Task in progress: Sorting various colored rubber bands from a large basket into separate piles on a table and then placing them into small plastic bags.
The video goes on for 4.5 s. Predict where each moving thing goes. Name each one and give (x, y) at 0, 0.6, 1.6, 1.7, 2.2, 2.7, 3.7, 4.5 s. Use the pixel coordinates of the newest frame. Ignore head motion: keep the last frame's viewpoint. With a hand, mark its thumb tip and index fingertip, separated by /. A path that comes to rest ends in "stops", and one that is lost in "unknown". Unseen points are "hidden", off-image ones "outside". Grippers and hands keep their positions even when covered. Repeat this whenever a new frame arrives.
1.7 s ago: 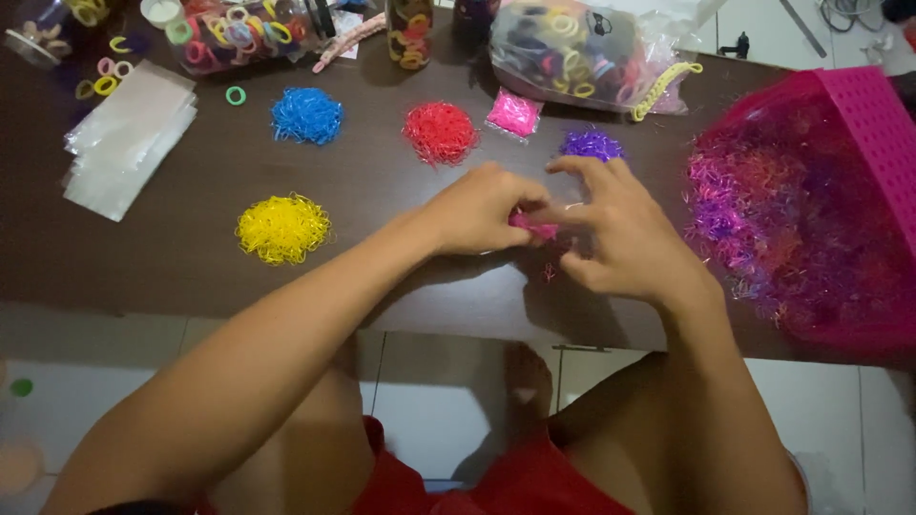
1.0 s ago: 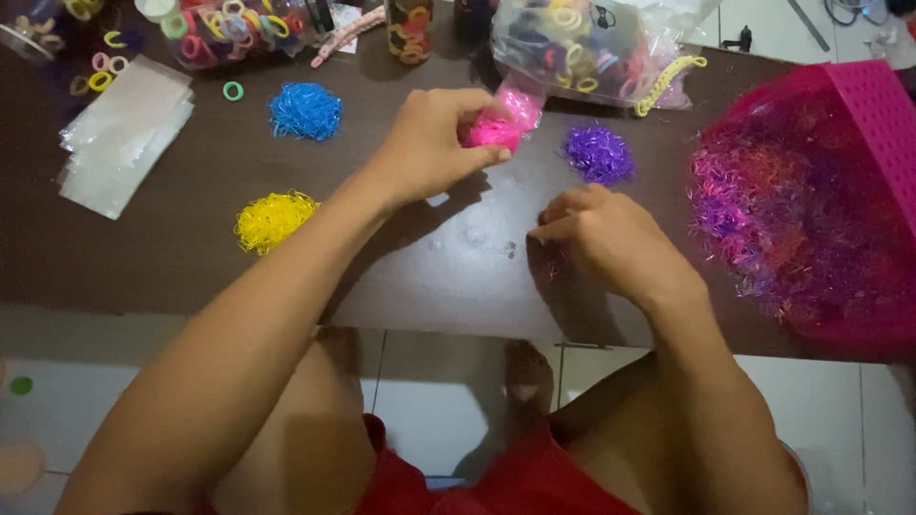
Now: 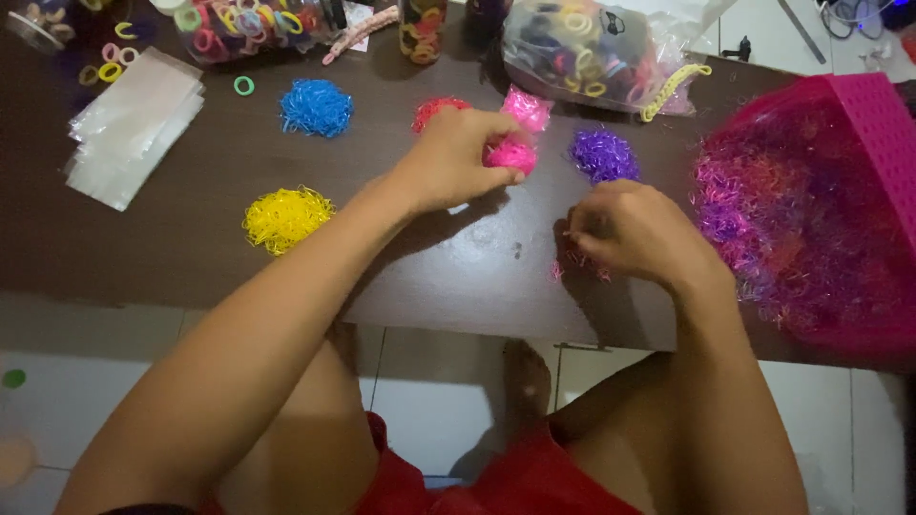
small clear plastic bag of pink rubber bands: (511, 156) (530, 209) (539, 220) (539, 219) (544, 220) (544, 223) (528, 218) (536, 208)
left hand: (516, 182)/(524, 149) (521, 226)/(525, 205) (527, 233)/(545, 217) (528, 232)/(541, 218) (535, 241)/(547, 223) (536, 238)/(554, 223) (525, 231)/(542, 223) (525, 225)/(543, 206)
right hand: (578, 243)/(580, 230) (615, 191)/(618, 180) (585, 204)/(580, 193) (584, 207)/(584, 192) (586, 205)/(582, 205) (578, 223)/(564, 220) (546, 225)/(550, 237) (589, 189)/(572, 190)

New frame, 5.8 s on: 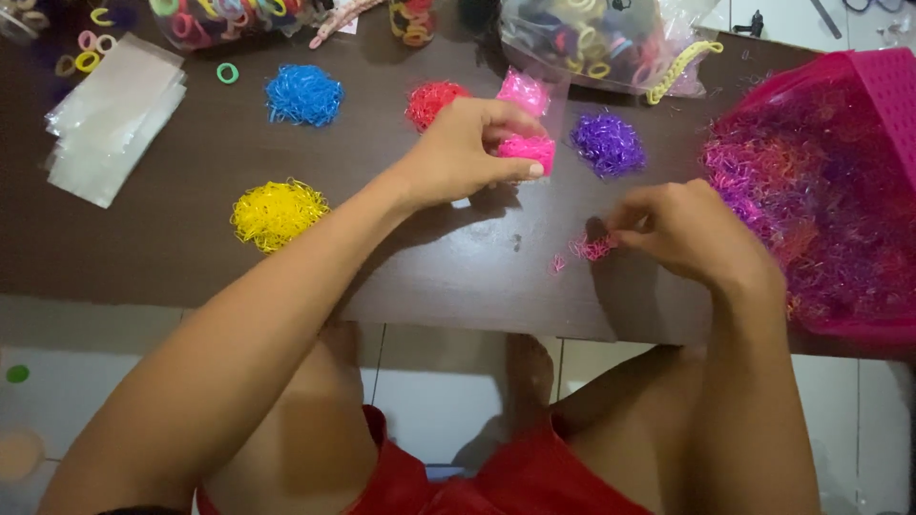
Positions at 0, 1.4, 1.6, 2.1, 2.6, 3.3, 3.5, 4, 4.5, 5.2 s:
small clear plastic bag of pink rubber bands: (527, 150) (523, 187) (521, 187) (524, 191) (542, 219) (545, 219) (544, 222) (548, 221) (547, 215) (503, 147)
left hand: (530, 174)/(537, 137) (520, 213)/(529, 184) (522, 212)/(525, 185) (524, 216)/(531, 186) (531, 237)/(545, 220) (532, 239)/(550, 217) (530, 233)/(554, 213) (531, 231)/(551, 213) (532, 231)/(548, 213) (501, 172)/(514, 143)
right hand: (625, 242)/(616, 228) (626, 218)/(608, 196) (598, 226)/(598, 213) (607, 223)/(599, 210) (613, 186)/(609, 166) (636, 216)/(597, 194) (591, 247)/(561, 218) (604, 244)/(564, 209) (616, 227)/(563, 193) (579, 236)/(580, 209)

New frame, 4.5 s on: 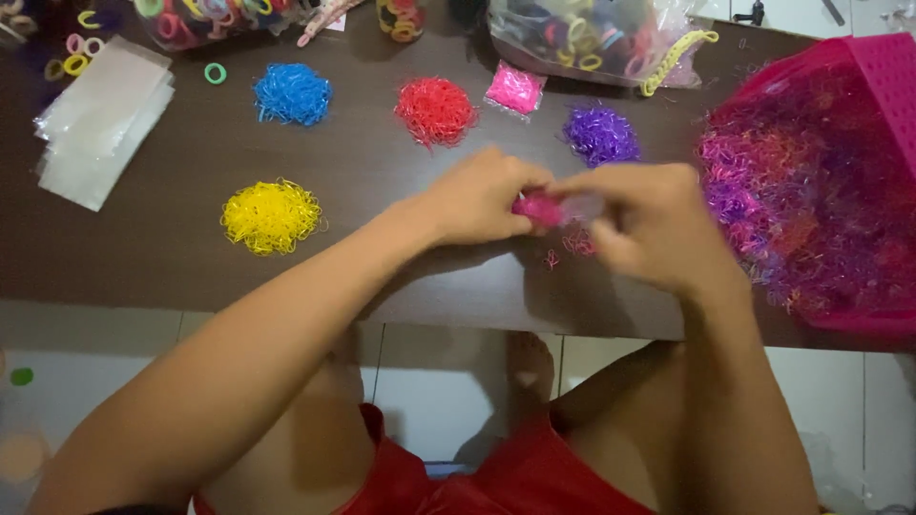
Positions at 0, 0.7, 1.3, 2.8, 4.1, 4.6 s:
small clear plastic bag of pink rubber bands: (541, 209) (495, 140) (508, 155) (542, 212) (498, 133) (503, 140)
left hand: (526, 225)/(543, 207) (494, 166)/(506, 135) (511, 184)/(523, 143) (529, 233)/(545, 215) (499, 157)/(510, 117) (502, 164)/(513, 124)
right hand: (611, 220)/(556, 186) (575, 229)/(577, 202) (572, 221)/(578, 210) (593, 228)/(565, 188) (636, 226)/(629, 205) (608, 244)/(606, 231)

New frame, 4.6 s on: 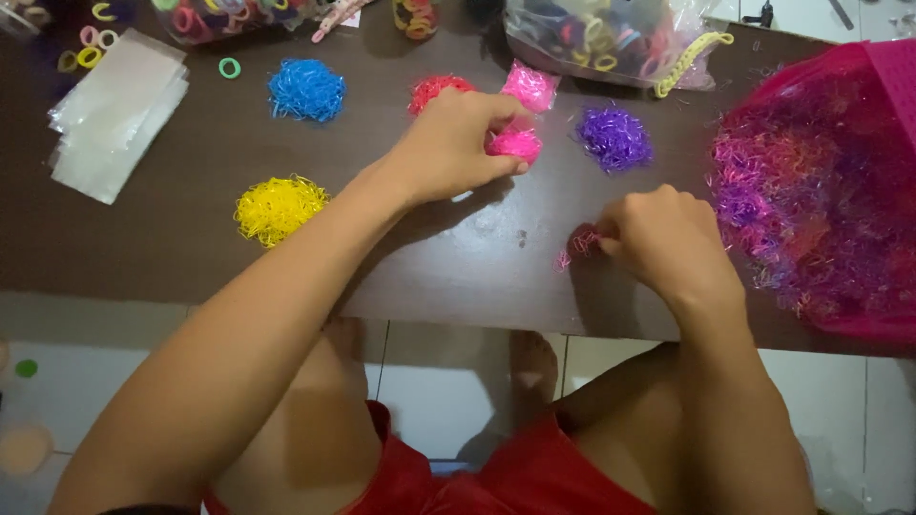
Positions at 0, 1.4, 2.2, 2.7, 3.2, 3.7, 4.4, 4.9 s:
small clear plastic bag of pink rubber bands: (515, 143) (539, 203) (543, 205) (546, 210) (515, 142) (499, 123) (479, 84) (481, 91)
left hand: (513, 167)/(525, 128) (529, 221)/(547, 189) (531, 224)/(551, 198) (534, 219)/(554, 199) (507, 166)/(528, 124) (497, 151)/(514, 105) (482, 110)/(491, 65) (487, 116)/(493, 80)
right hand: (615, 248)/(614, 235) (623, 176)/(620, 156) (624, 191)/(605, 171) (608, 230)/(568, 195) (685, 202)/(665, 177) (647, 274)/(664, 257) (609, 197)/(595, 178) (578, 171)/(555, 156)

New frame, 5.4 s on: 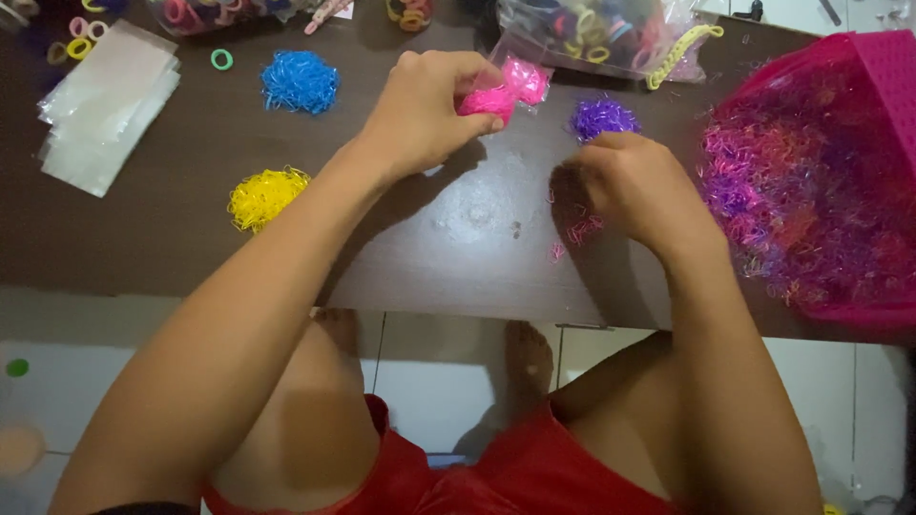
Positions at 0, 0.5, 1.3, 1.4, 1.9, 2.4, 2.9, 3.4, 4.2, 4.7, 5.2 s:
small clear plastic bag of pink rubber bands: (488, 102) (490, 103) (492, 111) (492, 111) (496, 116) (497, 118) (496, 122) (513, 164) (536, 188) stops
left hand: (491, 127)/(495, 81) (492, 129)/(500, 80) (493, 138)/(505, 92) (492, 137)/(505, 95) (490, 141)/(507, 95) (493, 143)/(503, 108) (492, 146)/(505, 98) (501, 185)/(521, 153) (520, 203)/(545, 176) (524, 208)/(549, 180) (521, 202)/(544, 186)
right hand: (593, 180)/(577, 163) (590, 197)/(582, 185) (620, 237)/(607, 213) (621, 233)/(606, 215) (609, 214)/(597, 191) (601, 193)/(585, 184) (593, 216)/(581, 202) (598, 190)/(591, 169) (594, 166)/(593, 148) (590, 162)/(591, 150) (587, 214)/(562, 180)

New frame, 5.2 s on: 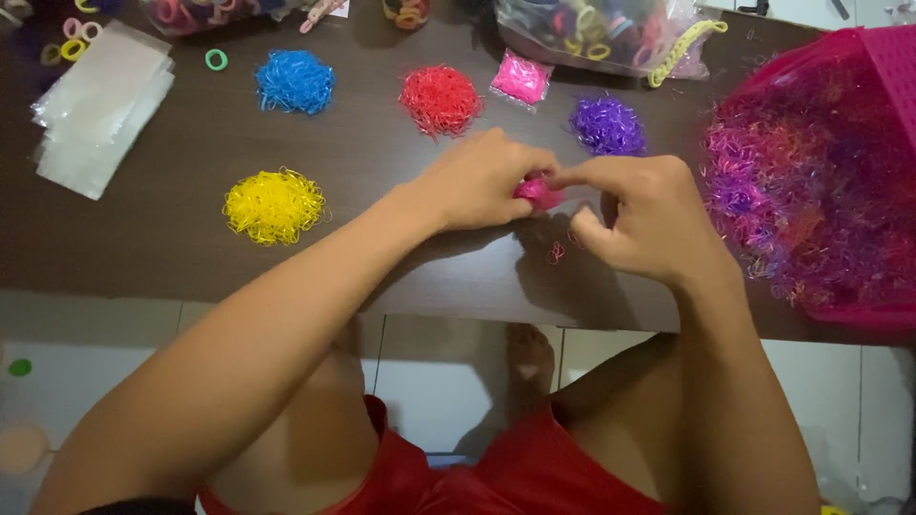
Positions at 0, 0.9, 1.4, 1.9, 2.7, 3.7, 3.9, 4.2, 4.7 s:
small clear plastic bag of pink rubber bands: (538, 192) (539, 192) (539, 202) (532, 166) (508, 139) (536, 187) (540, 191) (543, 192) (544, 198)
left hand: (521, 202)/(545, 186) (532, 208)/(546, 191) (524, 212)/(548, 195) (518, 184)/(539, 157) (502, 162)/(508, 145) (525, 202)/(543, 176) (527, 206)/(549, 182) (527, 208)/(549, 185) (536, 212)/(549, 191)
right hand: (588, 214)/(562, 179) (609, 215)/(560, 187) (590, 218)/(542, 205) (661, 148)/(623, 124) (591, 240)/(587, 223) (609, 170)/(601, 153) (600, 174)/(593, 160) (593, 177)/(589, 163) (580, 186)/(584, 167)

